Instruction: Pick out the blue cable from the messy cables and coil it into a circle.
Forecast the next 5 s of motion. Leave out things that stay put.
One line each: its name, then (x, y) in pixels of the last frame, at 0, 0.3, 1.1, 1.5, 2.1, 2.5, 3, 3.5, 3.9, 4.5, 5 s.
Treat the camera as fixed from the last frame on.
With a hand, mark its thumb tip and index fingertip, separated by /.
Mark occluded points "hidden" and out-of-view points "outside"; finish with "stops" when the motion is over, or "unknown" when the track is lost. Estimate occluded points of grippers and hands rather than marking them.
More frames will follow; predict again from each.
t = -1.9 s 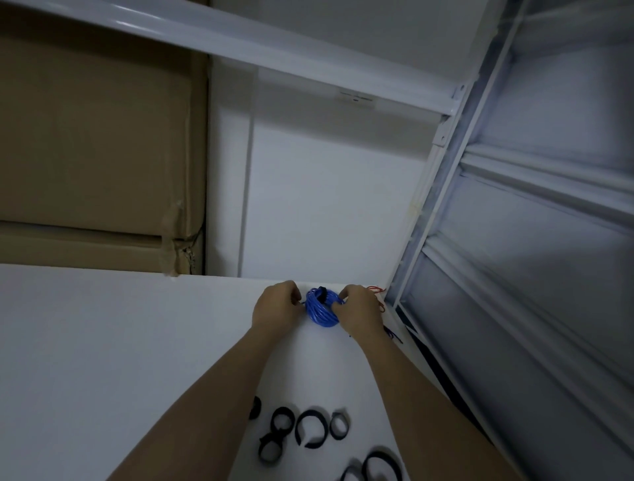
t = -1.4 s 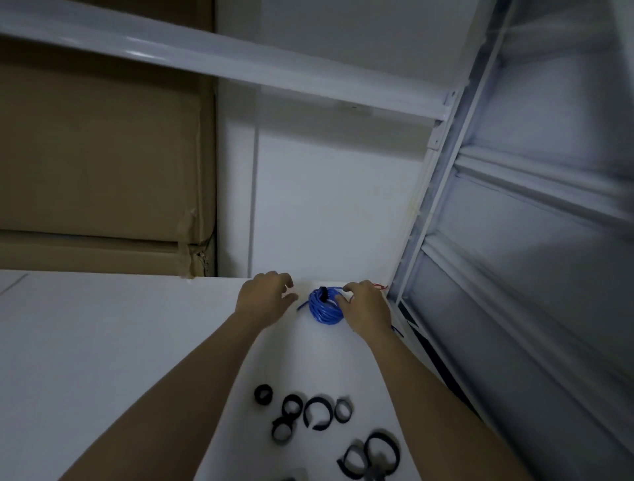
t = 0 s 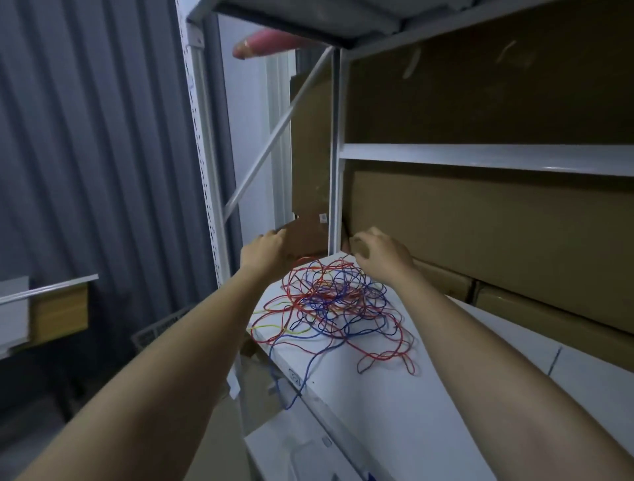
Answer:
tangle of colored cables: (332, 309) (332, 309) (317, 289) (306, 288) (296, 291) (296, 291) (311, 295) (325, 295) (326, 287) stops
left hand: (294, 250)/(287, 233) (277, 246)/(268, 235) (340, 234)/(340, 240) (304, 273)/(309, 258) (257, 329)/(268, 328) (274, 359)/(287, 344) (325, 369)/(326, 350) (330, 333)/(343, 336) (356, 314)/(360, 314) (319, 297)/(322, 291) (327, 286)/(332, 285)
right hand: (358, 249)/(354, 232) (344, 240)/(332, 233) (358, 221)/(359, 223) (326, 280)/(328, 276) (311, 363)/(317, 354) (333, 373)/(349, 360) (371, 359)/(368, 347) (389, 338)/(382, 326) (403, 334)/(402, 327) (378, 295)/(382, 288) (376, 282)/(376, 285)

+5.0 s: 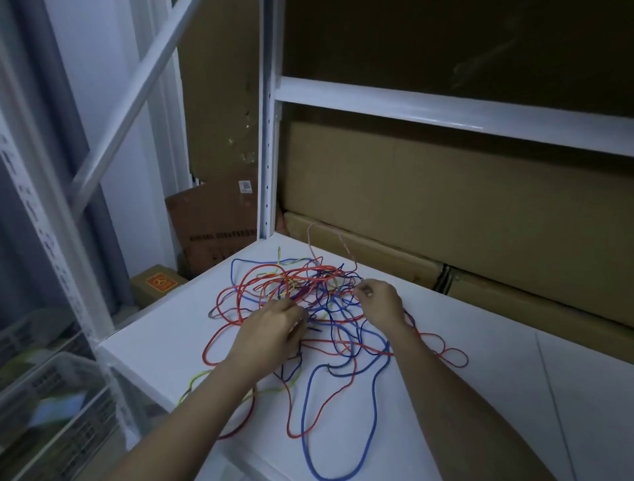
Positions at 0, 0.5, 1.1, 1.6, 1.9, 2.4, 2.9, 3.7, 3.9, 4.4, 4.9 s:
dark blue cable: (322, 303) (382, 227) (375, 180) (392, 163) (408, 145) (395, 81) (340, 116) (303, 220) (305, 213) (276, 235) (330, 213)
tangle of colored cables: (297, 312) (312, 303) stops
left hand: (304, 319)/(308, 312) (377, 242)/(375, 242) (380, 132)/(381, 139) (332, 55)/(346, 1) (336, 43)/(320, 73) (320, 57)/(310, 91) (290, 84)/(303, 91) (295, 189)/(315, 202) (286, 196)/(307, 224) (261, 194)/(279, 200) (305, 196)/(298, 222)
right hand: (355, 289)/(354, 291) (406, 191)/(404, 195) (370, 198)/(361, 194) (358, 72)/(348, 84) (409, 0)/(395, 5) (408, 88)/(389, 108) (362, 134)/(368, 142) (301, 203)/(295, 195) (312, 181)/(301, 184) (261, 278)/(264, 270) (331, 216)/(325, 222)

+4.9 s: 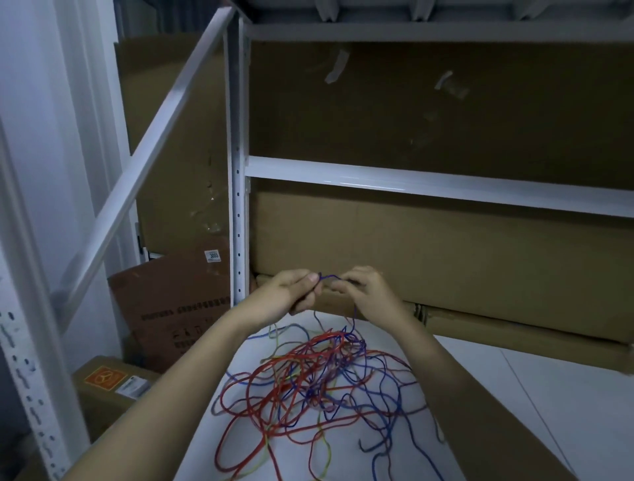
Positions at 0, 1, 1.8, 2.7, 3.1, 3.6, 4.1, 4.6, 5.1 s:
dark blue cable: (325, 279) (324, 167) (316, 282) (283, 267) (306, 287) (290, 254) (310, 150) (283, 166) (269, 224)
left hand: (317, 273)/(317, 298) (309, 160)/(323, 175) (318, 275)/(324, 292) (283, 249)/(297, 253) (304, 286)/(296, 303) (276, 234)/(288, 251) (268, 168)/(276, 177) (259, 164)/(266, 173) (263, 197)/(282, 196)
right hand: (332, 283)/(329, 290) (350, 186)/(346, 203) (335, 293)/(326, 291) (297, 335)/(294, 344) (326, 282)/(325, 288) (304, 308)/(303, 315) (349, 189)/(344, 200) (352, 173)/(341, 184) (286, 301)/(285, 295)

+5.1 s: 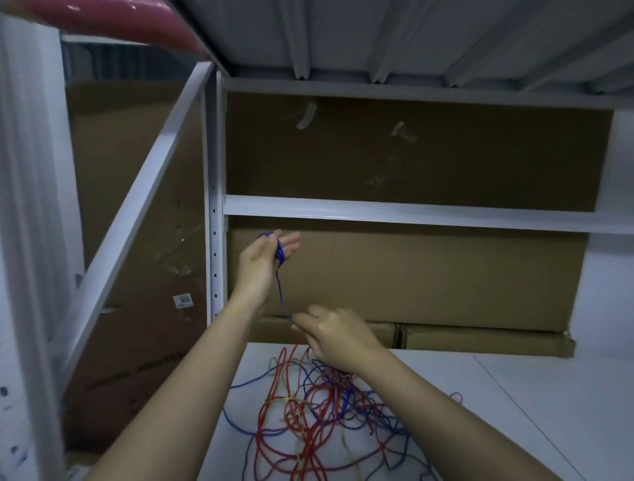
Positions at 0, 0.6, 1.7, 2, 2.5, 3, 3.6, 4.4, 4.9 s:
dark blue cable: (278, 258) (312, 295) (298, 319) (307, 327) (313, 337) (309, 331) (319, 321) (283, 304) (282, 288)
left hand: (273, 233)/(289, 231) (311, 286)/(331, 299) (301, 317)/(301, 332) (308, 328)/(302, 351) (313, 343)/(323, 352) (308, 328)/(316, 343) (326, 321)/(340, 328) (280, 309)/(281, 323) (283, 289)/(286, 304)
right hand: (301, 332)/(299, 327) (331, 261)/(328, 262) (306, 328)/(307, 326) (317, 320)/(315, 317) (322, 320)/(311, 324) (315, 328)/(308, 322) (322, 346)/(319, 341) (338, 289)/(337, 289) (329, 289)/(319, 292)

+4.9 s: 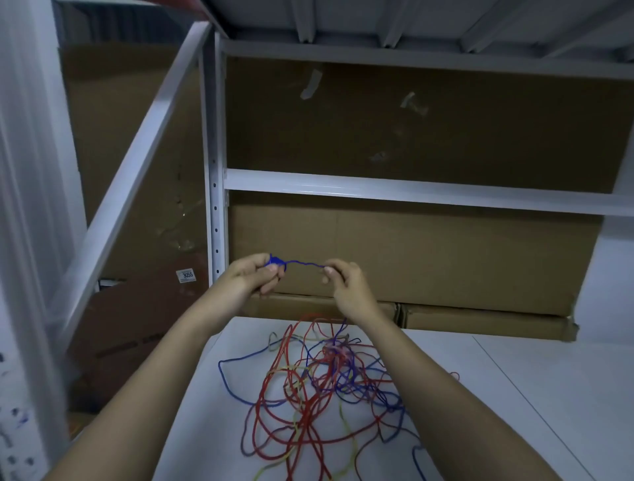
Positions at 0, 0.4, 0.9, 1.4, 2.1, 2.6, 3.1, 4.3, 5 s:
dark blue cable: (280, 264) (286, 242) (305, 200) (293, 219) (293, 273) (303, 283) (298, 245) (290, 274) (315, 355)
tangle of colored cables: (317, 389) (317, 389) (317, 389) (317, 389) (317, 389) (317, 389) (317, 389) (317, 389) (325, 401)
left hand: (280, 264)/(283, 279) (280, 228)/(292, 241) (291, 201)/(306, 212) (283, 197)/(305, 197) (294, 271)/(289, 288) (299, 273)/(300, 294) (289, 239)/(297, 258) (285, 254)/(301, 254) (319, 360)/(307, 364)
right hand: (329, 266)/(318, 269) (295, 294)/(301, 312) (353, 171)/(335, 181) (305, 232)/(309, 236) (307, 289)/(306, 290) (308, 299)/(314, 310) (328, 283)/(333, 294) (310, 333)/(311, 345) (325, 352)/(320, 345)

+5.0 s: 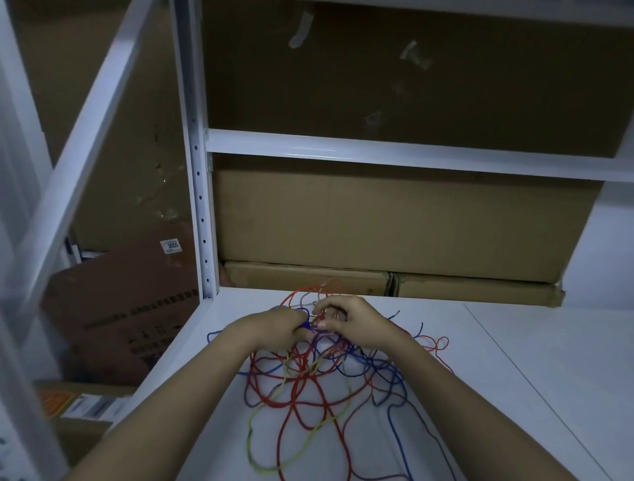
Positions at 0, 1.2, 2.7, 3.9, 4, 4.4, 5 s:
dark blue cable: (307, 325) (314, 256) (296, 204) (270, 239) (274, 243) (295, 272) (286, 251)
tangle of colored cables: (317, 372) (327, 360) (312, 362) stops
left hand: (312, 330)/(299, 334) (309, 245)/(316, 260) (278, 204)/(289, 218) (263, 222)/(285, 221) (268, 227)/(289, 227) (297, 262)/(305, 283) (282, 235)/(296, 246)
right hand: (317, 322)/(313, 315) (350, 303)/(344, 299) (337, 208)/(329, 210) (275, 279)/(285, 290) (273, 294)/(289, 305) (307, 269)/(313, 273) (320, 283)/(317, 304)

